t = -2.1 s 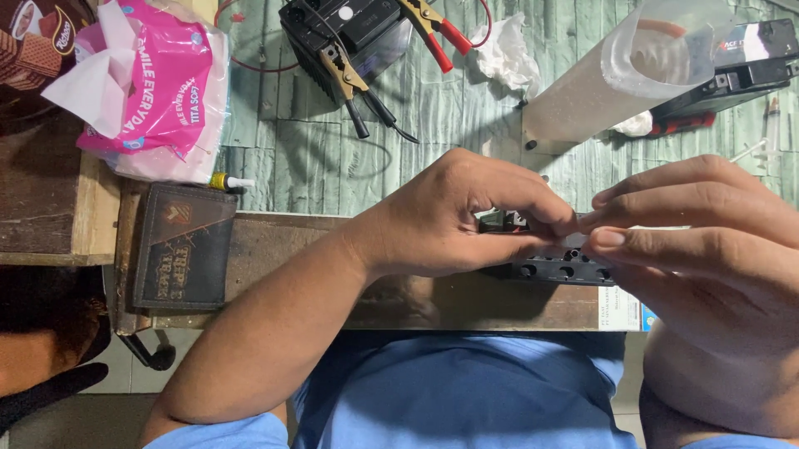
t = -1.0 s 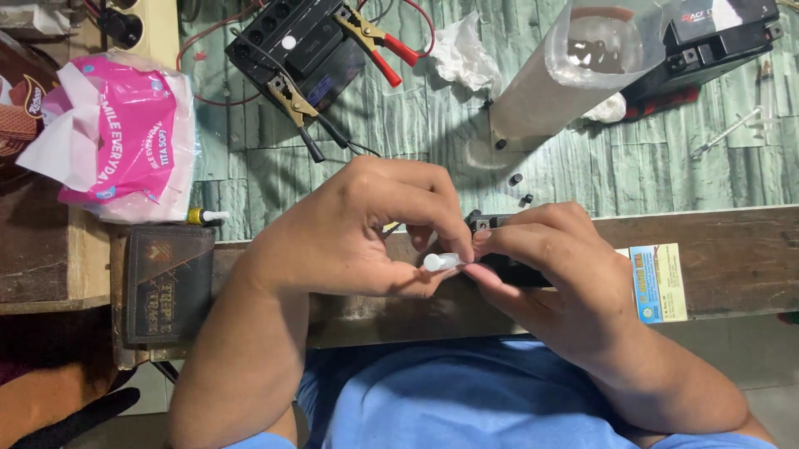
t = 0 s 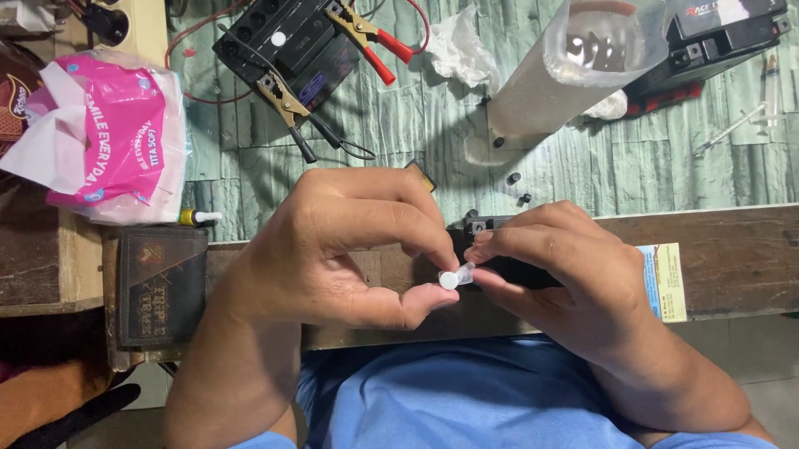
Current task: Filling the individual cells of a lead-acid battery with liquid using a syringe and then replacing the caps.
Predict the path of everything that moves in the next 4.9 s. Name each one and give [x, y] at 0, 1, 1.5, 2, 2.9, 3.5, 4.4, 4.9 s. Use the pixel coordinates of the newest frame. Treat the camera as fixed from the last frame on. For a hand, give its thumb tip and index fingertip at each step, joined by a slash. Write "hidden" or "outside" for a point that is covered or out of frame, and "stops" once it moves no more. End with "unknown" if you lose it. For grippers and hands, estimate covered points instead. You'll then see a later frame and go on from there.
clear plastic syringe with white plunger: [461, 276] [462, 267] [451, 266] [447, 266] [447, 266] [447, 265] [511, 255] [716, 147]
left hand: [459, 291]/[453, 266] [462, 271]/[450, 263] [440, 267]/[429, 250] [414, 264]/[407, 244] [398, 268]/[392, 240] [402, 277]/[395, 240] [266, 220]/[415, 177] [389, 177]/[448, 155]
right hand: [473, 272]/[482, 245] [473, 268]/[483, 251] [470, 268]/[483, 256] [471, 268]/[489, 257] [469, 268]/[486, 249] [462, 273]/[481, 243] [500, 279]/[615, 202] [772, 147]/[739, 115]

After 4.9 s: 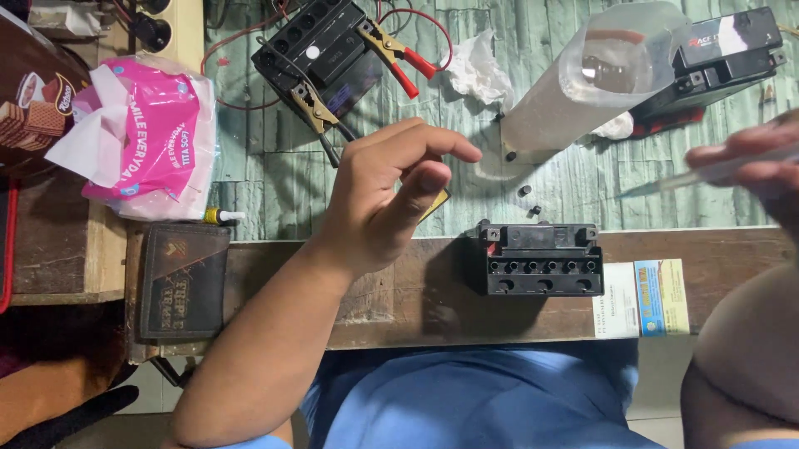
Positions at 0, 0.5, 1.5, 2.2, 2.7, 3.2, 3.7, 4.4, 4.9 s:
clear plastic syringe with white plunger: [718, 171] [753, 0] outside [731, 4] [697, 108] [648, 253] [554, 251] [494, 252] [485, 256]
left hand: [434, 176]/[476, 164] [485, 199]/[485, 174] [503, 215]/[490, 192] [505, 221]/[486, 192] [503, 217]/[487, 189] [498, 197]/[492, 192] [496, 201]/[491, 194] [481, 244]/[493, 225] [501, 275]/[480, 235]
right hand: [771, 172]/[740, 142] outside outside outside unknown

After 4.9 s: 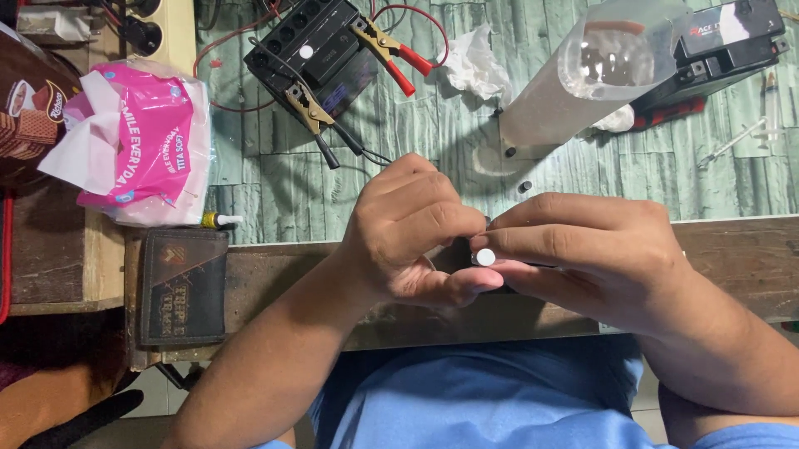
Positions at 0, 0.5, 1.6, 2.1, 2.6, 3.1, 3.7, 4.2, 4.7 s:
clear plastic syringe with white plunger: [483, 257] [477, 247] [478, 239] [480, 240] [475, 240] [474, 240] [471, 241] [480, 246] [517, 246]
left hand: [499, 278]/[477, 236] [486, 252]/[469, 233] [484, 234]/[463, 231] [481, 234]/[466, 227] [473, 230]/[460, 218] [463, 224]/[452, 208] [450, 216]/[433, 201] [466, 247]/[443, 185] [409, 186]/[459, 156]
right hand: [496, 275]/[488, 248] [485, 275]/[512, 217] [492, 267]/[516, 212] [492, 269]/[519, 210] [493, 271]/[515, 211] [493, 269]/[515, 210] [490, 268]/[513, 212] [493, 274]/[506, 202] [515, 276]/[536, 201]

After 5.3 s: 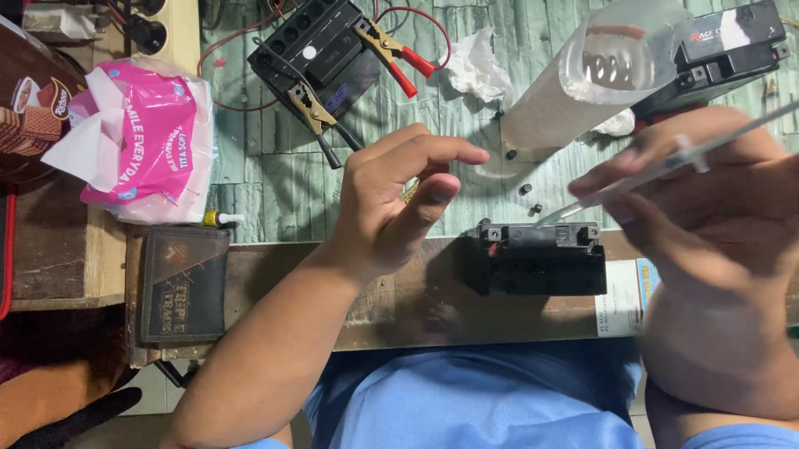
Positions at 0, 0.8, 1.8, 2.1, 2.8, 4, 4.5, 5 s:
clear plastic syringe with white plunger: [655, 172] [744, 13] [747, 21] [746, 23] [790, 35] [512, 241] [479, 252] [479, 260]
left hand: [447, 189]/[481, 166] [475, 199]/[492, 173] [490, 203]/[494, 181] [490, 200]/[495, 182] [485, 202]/[494, 181] [486, 231]/[501, 218] [489, 261]/[477, 236] [485, 263]/[478, 246]
right hand: [616, 199]/[725, 128] outside outside outside/[778, 0] outside [507, 266]/[535, 242] [484, 272]/[494, 250] [486, 276]/[496, 254]

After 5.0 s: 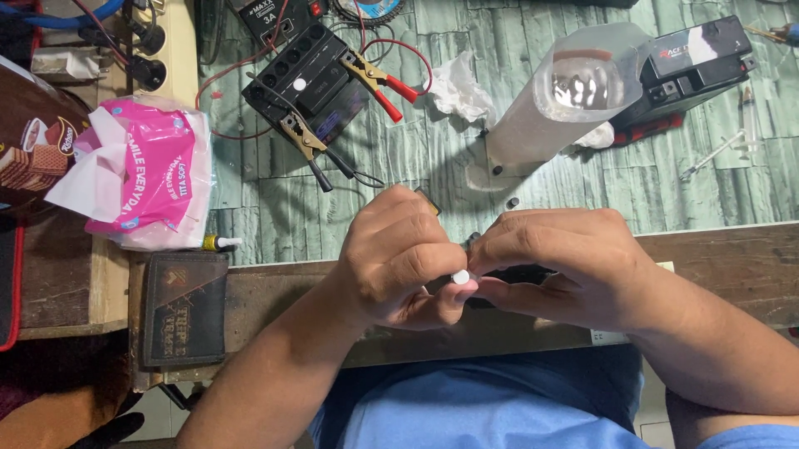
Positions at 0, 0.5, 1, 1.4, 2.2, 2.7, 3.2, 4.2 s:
clear plastic syringe with white plunger: [462, 277] [478, 285] [476, 274] [466, 270] [464, 274] [462, 276] [462, 279] [476, 280]
left hand: [466, 280]/[461, 264] [466, 295]/[469, 264] [473, 286]/[472, 260] [460, 283]/[451, 255] [450, 282]/[449, 258] [441, 281]/[441, 258] [433, 280]/[431, 259] [404, 315]/[425, 233]
right hand: [471, 292]/[479, 271] [490, 294]/[484, 274] [483, 283]/[475, 274] [474, 280]/[468, 267] [474, 282]/[467, 272] [474, 284]/[467, 272] [476, 286]/[463, 275] [484, 285]/[469, 272]

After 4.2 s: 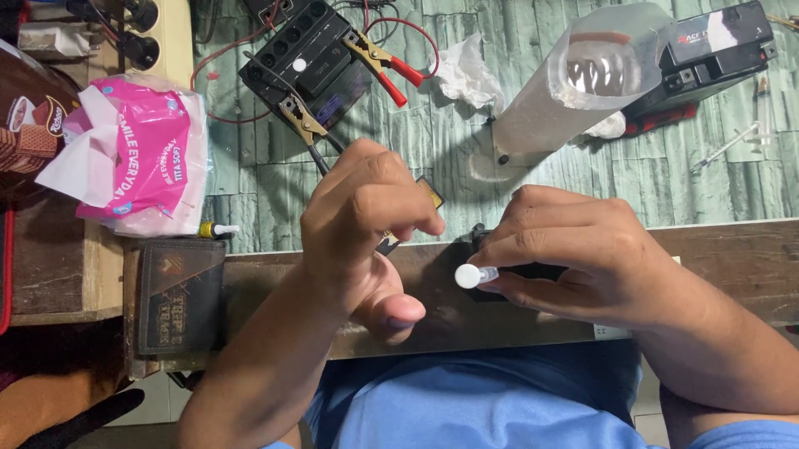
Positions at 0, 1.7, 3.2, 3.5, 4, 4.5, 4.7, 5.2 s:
clear plastic syringe with white plunger: [481, 274] [795, 70] [763, 69] [761, 71] [762, 67] [744, 193] [660, 253] [572, 264]
left hand: [408, 312]/[430, 225] [474, 258]/[478, 168] [487, 275]/[488, 176] [490, 276]/[490, 178] [493, 262]/[494, 180] [457, 200]/[494, 188] [463, 200]/[495, 190] [476, 209]/[500, 204]
right hand: [489, 280]/[474, 265] outside outside outside outside [790, 186]/outside [668, 253]/[759, 222] [575, 275]/[618, 250]

